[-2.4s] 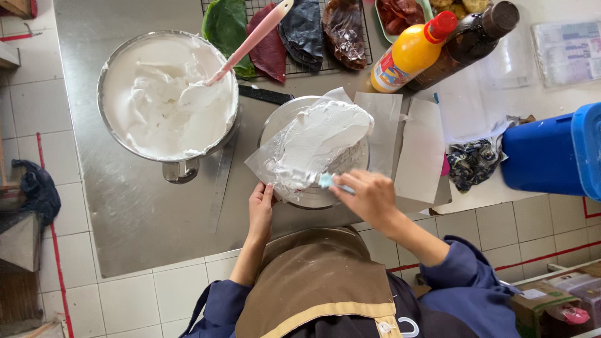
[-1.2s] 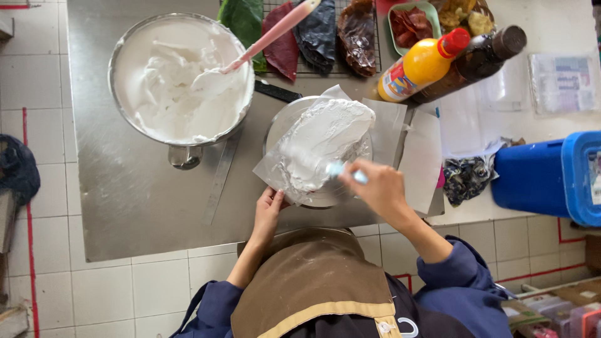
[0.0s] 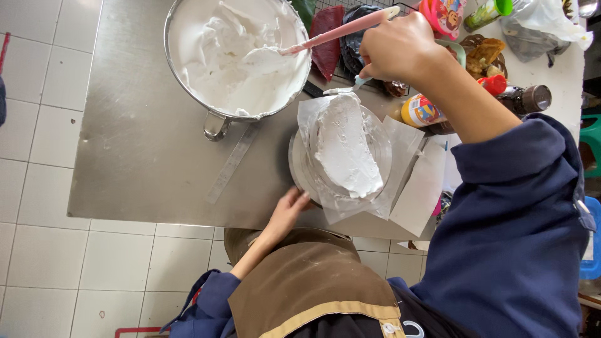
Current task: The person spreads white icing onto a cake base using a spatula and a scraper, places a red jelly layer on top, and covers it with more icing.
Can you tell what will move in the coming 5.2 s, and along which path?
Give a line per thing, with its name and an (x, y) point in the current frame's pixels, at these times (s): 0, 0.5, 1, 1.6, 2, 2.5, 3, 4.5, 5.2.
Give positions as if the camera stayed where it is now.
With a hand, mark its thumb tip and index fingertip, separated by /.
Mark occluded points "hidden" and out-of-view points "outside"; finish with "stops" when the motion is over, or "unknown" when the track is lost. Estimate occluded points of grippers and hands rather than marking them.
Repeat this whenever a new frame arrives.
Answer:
offset spatula with light blue handle: (355, 86) (342, 91) (316, 110) hidden hidden hidden hidden (317, 106) hidden
half-round white iced cake on paper: (344, 146) (342, 151) (316, 160) (260, 188) stops
round metal cake turntable: (338, 158) (338, 157) (333, 158) (321, 165) stops
left hand: (307, 194)/(310, 188) (289, 171)/(295, 160) (298, 161)/(304, 172) (297, 160)/(304, 167) (296, 159)/(303, 164) (296, 156)/(303, 160) (296, 154)/(303, 155) (292, 149)/(300, 155) (293, 138)/(297, 148)
right hand: (365, 81)/(375, 67) (352, 88)/(364, 75) (326, 106)/(335, 91) (315, 106)/(317, 108) (310, 112)/(314, 115) (314, 130)/(320, 132) (324, 153)/(329, 152) (330, 82)/(328, 79) (325, 136)/(328, 138)

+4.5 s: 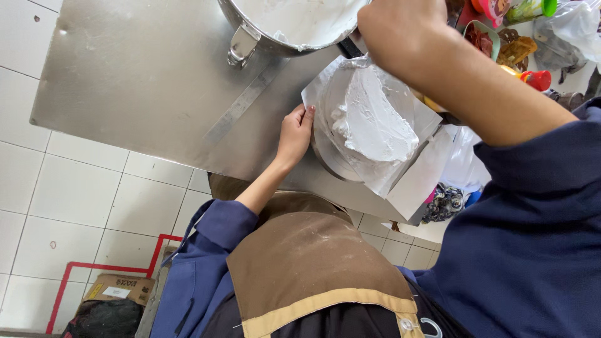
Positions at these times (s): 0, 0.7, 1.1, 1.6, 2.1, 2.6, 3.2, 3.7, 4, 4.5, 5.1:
offset spatula with light blue handle: (362, 61) hidden hidden (363, 93) (373, 69) (383, 47) (362, 58) hidden hidden hidden hidden
half-round white iced cake on paper: (374, 118) (374, 118) (374, 118) (374, 119) (366, 128) (375, 113) (374, 113) (371, 124) (365, 133) (368, 91) (363, 104)
left hand: (312, 106)/(318, 116) (316, 94)/(315, 107) (316, 89)/(313, 107) (315, 109)/(319, 96) (318, 111)/(318, 94) (321, 136)/(321, 129) (329, 150)/(316, 156) (324, 139)/(316, 145) (323, 133)/(318, 136) (313, 110)/(317, 107) (315, 127)/(313, 112)
right hand: (387, 35)/(384, 31) (371, 97)/(374, 100) (377, 118)/(383, 118) (384, 93)/(401, 86) (380, 92)/(386, 95) (398, 45)/(408, 30) (384, 43)/(379, 36) (384, 66)/(379, 66) (378, 89)/(377, 90) (376, 147)/(379, 148) (384, 114)/(390, 114)

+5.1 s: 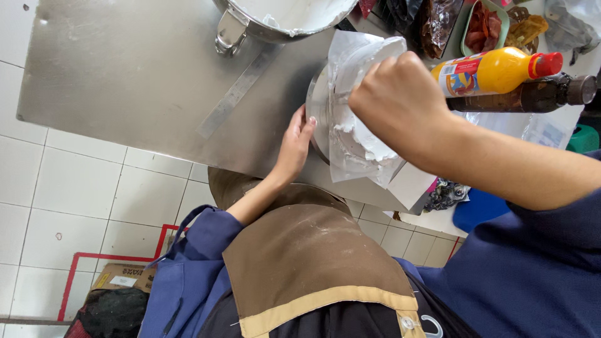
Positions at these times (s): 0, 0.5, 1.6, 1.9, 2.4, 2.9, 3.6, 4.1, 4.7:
offset spatula with light blue handle: hidden hidden hidden (346, 106) (346, 111) hidden hidden hidden (370, 81)
half-round white iced cake on paper: (362, 94) (369, 72) (374, 88) (369, 86) (367, 92) (362, 97) stops
left hand: (313, 119)/(311, 102) (313, 118)/(308, 98) (312, 104)/(311, 91) (313, 106)/(311, 92) (313, 121)/(316, 109) (313, 122)/(313, 109) (312, 122)/(313, 109) (316, 126)/(316, 115) (316, 127)/(316, 116)
right hand: (384, 104)/(391, 104) (377, 121)/(384, 118) (386, 144)/(391, 144) (381, 115)/(392, 115) (389, 118)/(396, 124) (397, 127)/(402, 127) (391, 116)/(400, 119) (387, 100)/(394, 102) (390, 75)/(409, 70)

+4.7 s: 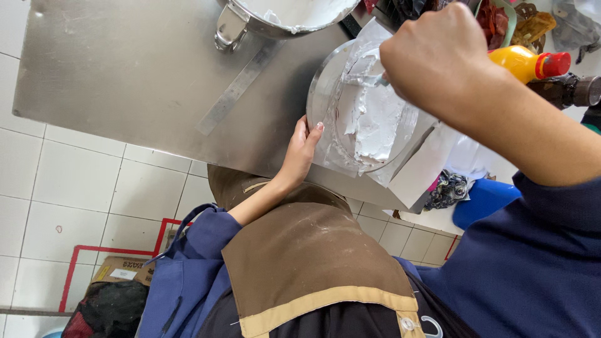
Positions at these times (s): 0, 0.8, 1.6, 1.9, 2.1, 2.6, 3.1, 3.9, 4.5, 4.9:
offset spatula with light blue handle: (377, 81) hidden (374, 61) (378, 45) (375, 42) hidden hidden (414, 32) (420, 13) (375, 13)
half-round white iced cake on paper: (378, 109) (378, 109) (365, 108) (369, 103) (369, 102) (366, 126) (379, 82) (377, 105) stops
left hand: (320, 126)/(320, 115) (316, 122)/(317, 108) (329, 145)/(322, 151) (334, 155)/(326, 153) (334, 156)/(328, 153) (334, 152)/(325, 157) (328, 137)/(322, 148) (322, 134)/(317, 145) stops
right hand: (399, 75)/(418, 71) (387, 131)/(397, 132) (406, 39)/(407, 39) (402, 37)/(405, 33) (397, 33)/(398, 30) (376, 73)/(379, 77) (374, 135)/(380, 142) (454, 37)/(452, 20) (470, 14)/(476, 22) (402, 38)/(400, 5)

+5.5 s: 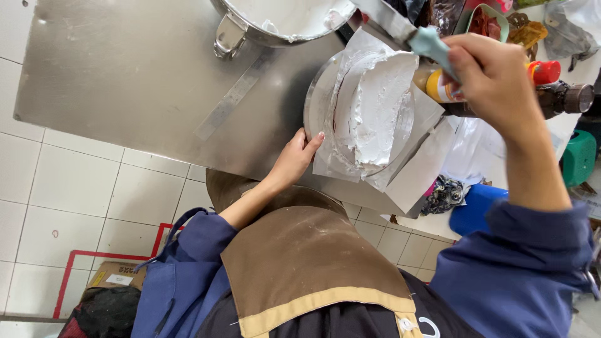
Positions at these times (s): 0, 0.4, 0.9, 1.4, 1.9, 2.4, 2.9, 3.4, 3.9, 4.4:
offset spatula with light blue handle: (413, 37) (404, 35) (410, 31) (415, 27) (362, 111) (356, 111) (360, 105) (353, 113) (347, 124) (346, 110)
right hand: (448, 49)/(436, 48) (433, 48)/(416, 62) (480, 4)/(481, 27) (455, 32)/(445, 23) (396, 107)/(381, 93) (383, 114)/(393, 110) (387, 105)/(398, 103) (390, 121)/(399, 121) (382, 134)/(392, 131) (383, 118)/(391, 115)

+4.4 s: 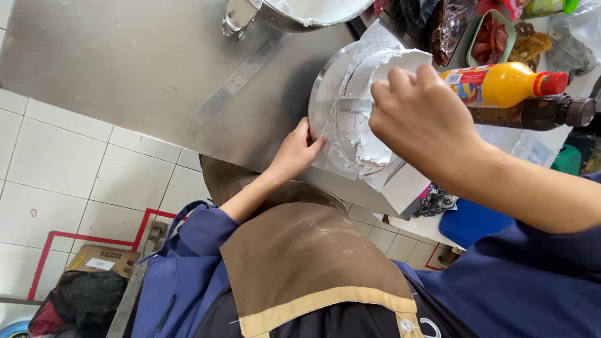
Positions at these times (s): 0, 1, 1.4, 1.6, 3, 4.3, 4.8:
offset spatula with light blue handle: (362, 106) (364, 91) (363, 91) (367, 79) (356, 99) (354, 96) (353, 94)
left hand: (326, 138)/(316, 132) (327, 142)/(315, 140) (329, 147)/(318, 143) (328, 148)/(319, 146) (336, 164)/(335, 166) (338, 162)/(338, 172) (339, 163)/(337, 173)
right hand: (400, 117)/(408, 115) (401, 96)/(411, 95) (404, 94)/(411, 95) (405, 84)/(413, 87) (397, 107)/(402, 108) (396, 101)/(400, 101) (392, 105)/(398, 104)

